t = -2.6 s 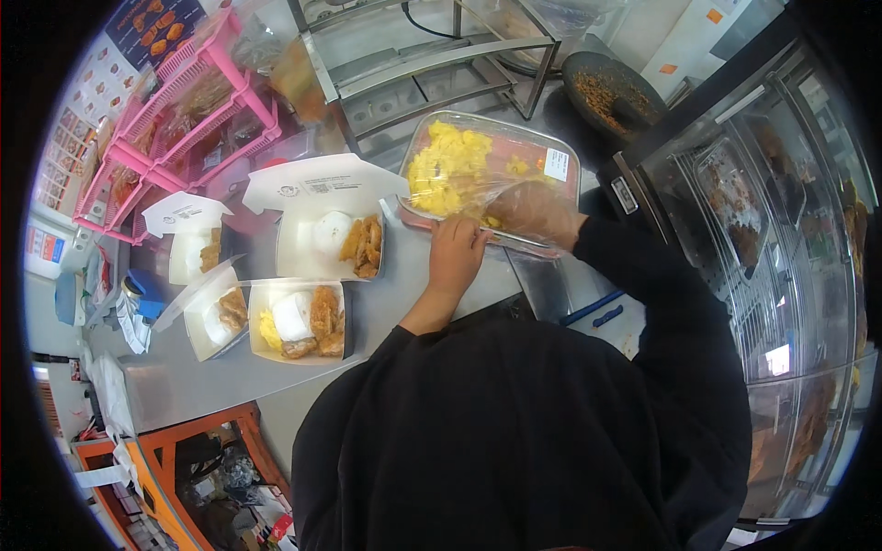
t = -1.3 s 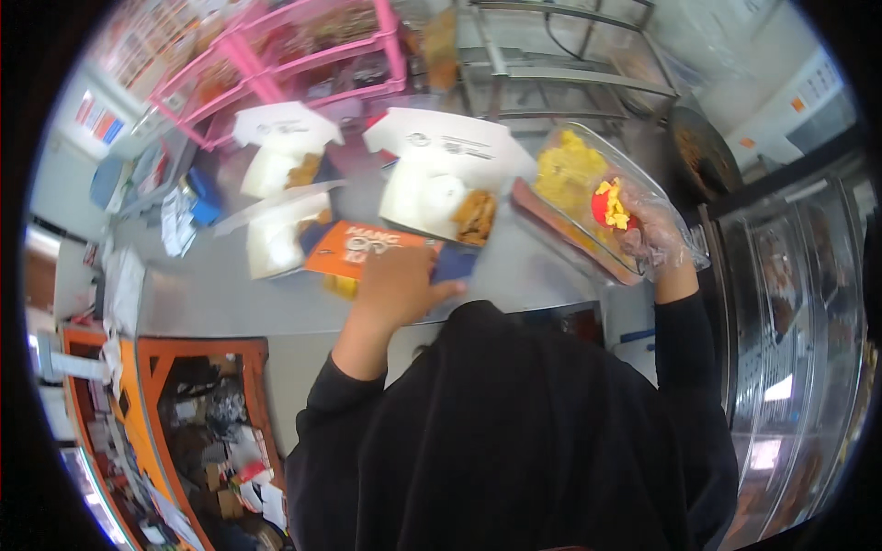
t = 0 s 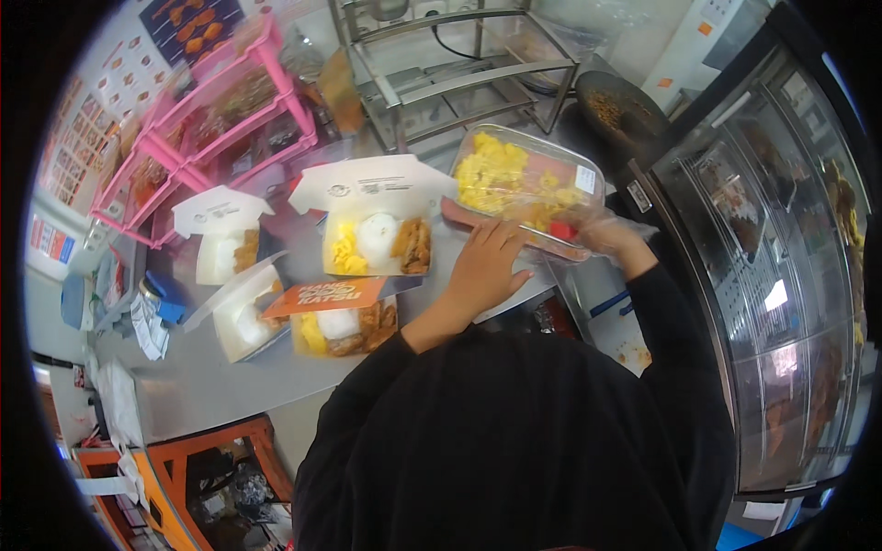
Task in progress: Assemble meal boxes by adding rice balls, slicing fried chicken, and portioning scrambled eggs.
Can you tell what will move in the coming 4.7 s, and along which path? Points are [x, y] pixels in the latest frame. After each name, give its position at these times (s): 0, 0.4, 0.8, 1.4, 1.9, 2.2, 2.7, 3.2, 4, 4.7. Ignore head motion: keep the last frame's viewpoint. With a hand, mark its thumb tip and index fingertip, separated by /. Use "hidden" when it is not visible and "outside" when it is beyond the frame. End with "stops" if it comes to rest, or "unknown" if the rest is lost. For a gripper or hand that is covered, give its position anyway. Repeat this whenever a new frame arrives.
small red scoop cup: [561, 230] [537, 166] [540, 176] [545, 191] [549, 204] [529, 213] [535, 213] [541, 213] [541, 203] [337, 279]
left hand: [527, 270]/[526, 233] [528, 246]/[530, 223] [533, 236]/[532, 229] [525, 232]/[530, 225] [522, 233]/[528, 224] [522, 232]/[529, 224] [523, 231]/[527, 226] [519, 233]/[525, 226] [514, 233]/[520, 225] [365, 333]/[346, 306]
right hand: [575, 233]/[557, 208] [534, 214]/[527, 204] [558, 225]/[554, 219] [553, 200]/[552, 196] [548, 218]/[550, 213] [528, 221]/[532, 211] [549, 211]/[547, 201] [541, 223]/[538, 214] [539, 216]/[537, 215] [324, 267]/[317, 267]

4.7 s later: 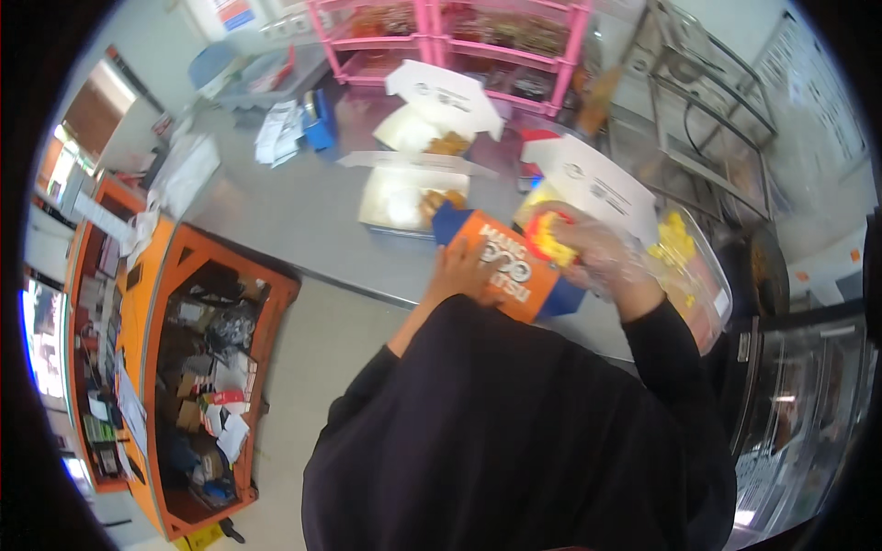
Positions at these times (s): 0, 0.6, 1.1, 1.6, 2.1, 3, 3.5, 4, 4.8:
small red scoop cup: [549, 234] [385, 174] [442, 162] [698, 313] [690, 307] [675, 293] [675, 293] [678, 300] [728, 250]
large orange Mang Katsu meal box: [504, 269] [500, 281] [505, 275] [516, 249] stops
left hand: [497, 290]/[498, 256] [486, 312]/[497, 275] [489, 296]/[502, 267] [548, 294]/[565, 262] [638, 318]/[651, 270] [630, 316]/[645, 266] [628, 314]/[644, 266] [627, 320]/[643, 278] [464, 121]/[436, 87]
right hand: [551, 217]/[535, 212] [397, 185]/[385, 158] [449, 173]/[453, 144] [704, 316]/[709, 304] [665, 279]/[665, 269] [674, 306]/[669, 280] [675, 307]/[666, 287] [672, 305]/[668, 296] [740, 236]/[722, 222]

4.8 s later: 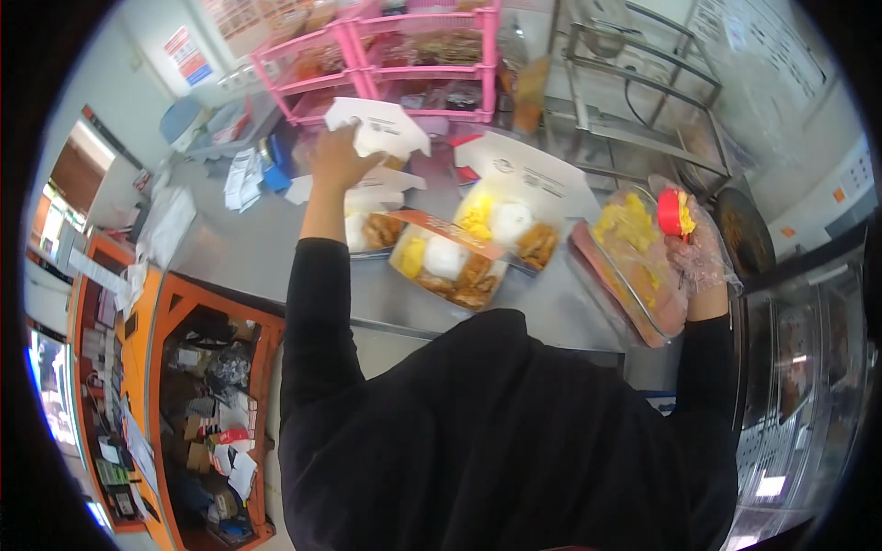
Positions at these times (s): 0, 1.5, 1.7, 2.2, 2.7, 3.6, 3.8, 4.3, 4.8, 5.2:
small red scoop cup: [673, 212] [634, 192] [674, 295] [670, 294] stops
clear container lid with white label: [639, 258] [603, 223] [648, 257] stops
small orange Mang Katsu meal box: [369, 225] [351, 230] [351, 226] [354, 229] [361, 236] [349, 229] stops
left hand: [385, 148]/[357, 122] [382, 278]/[385, 247] [361, 255]/[367, 233] [329, 257]/[329, 233] [338, 278]/[340, 249] [296, 204]/[322, 173] [371, 209]/[377, 212] [484, 214]/[485, 198] [363, 285]/[378, 242] [403, 282]/[388, 242]
right hand: [685, 194]/[664, 186] [629, 204]/[649, 177] [681, 295]/[691, 280] [539, 205]/[549, 197] [350, 160]/[360, 158] [274, 202]/[299, 195] [362, 216]/[350, 215] [484, 333]/[567, 277] [608, 258]/[624, 234] [621, 192]/[632, 188]

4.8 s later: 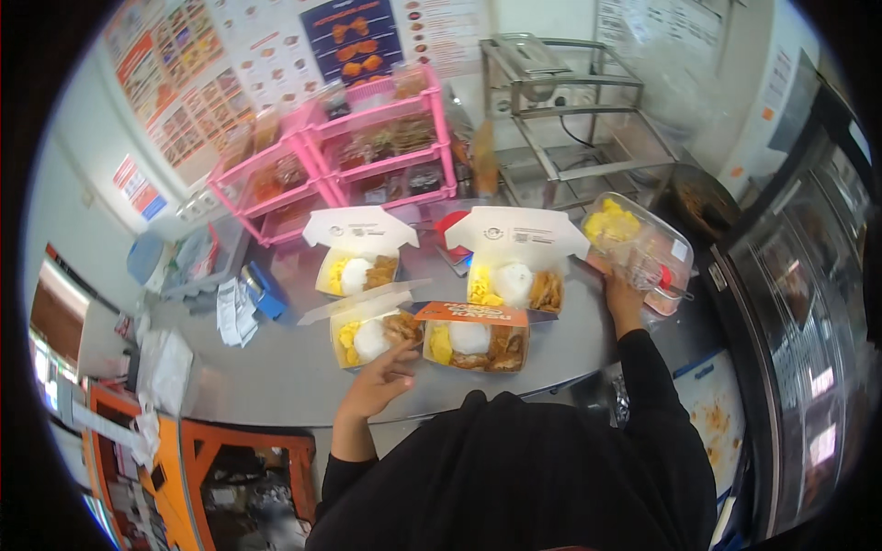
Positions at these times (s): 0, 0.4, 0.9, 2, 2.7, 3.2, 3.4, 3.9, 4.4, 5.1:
large orange Mang Katsu meal box: [474, 340] [474, 340] [472, 338] [456, 357] [456, 357] [455, 354] [461, 349] [480, 333] stops
clear packet of green sauce: hidden hidden hidden hidden hidden [677, 39] [689, 40] [578, 212] [427, 355] [432, 354]
clear packet of green sauce: hidden hidden hidden hidden hidden [692, 69] [703, 71] [603, 219] [531, 245] [509, 279]
left hand: [412, 381]/[409, 337] [446, 366]/[423, 335] [461, 382]/[460, 345] [482, 378]/[446, 364] stops
right hand: [603, 276]/[609, 249] [596, 215]/[602, 207] [666, 133]/[668, 140] [665, 113]/[665, 115] [662, 110]/[664, 110] [687, 40]/[678, 42] [702, 43]/[690, 43] [575, 206]/[567, 223] [523, 242]/[516, 211] [514, 268]/[521, 255]

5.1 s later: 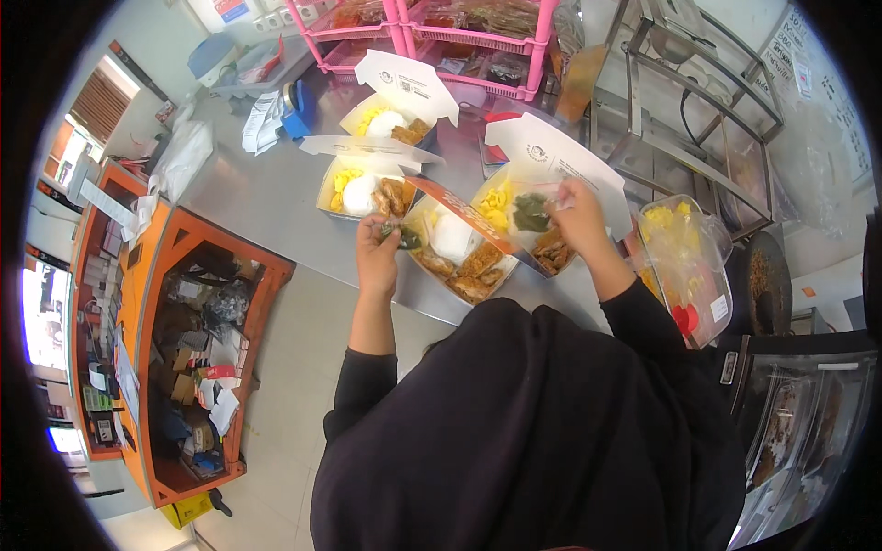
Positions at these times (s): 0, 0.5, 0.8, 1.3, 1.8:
large orange Mang Katsu meal box: [458, 248] [458, 248] [476, 247] [465, 241] [465, 241]
clear packet of green sauce: [402, 237] [442, 219] [477, 214] [461, 211] [458, 206]
clear packet of green sauce: [532, 212] [532, 220] [557, 195] [534, 185] [400, 177]
left hand: [398, 228]/[380, 211] [434, 214]/[424, 198] [465, 210]/[465, 206] [446, 212]/[444, 199] [328, 208]/[323, 199]
right hand: [544, 205]/[559, 196] [550, 215]/[553, 205] [572, 200]/[577, 192] [575, 193]/[591, 190] [395, 176]/[398, 170]

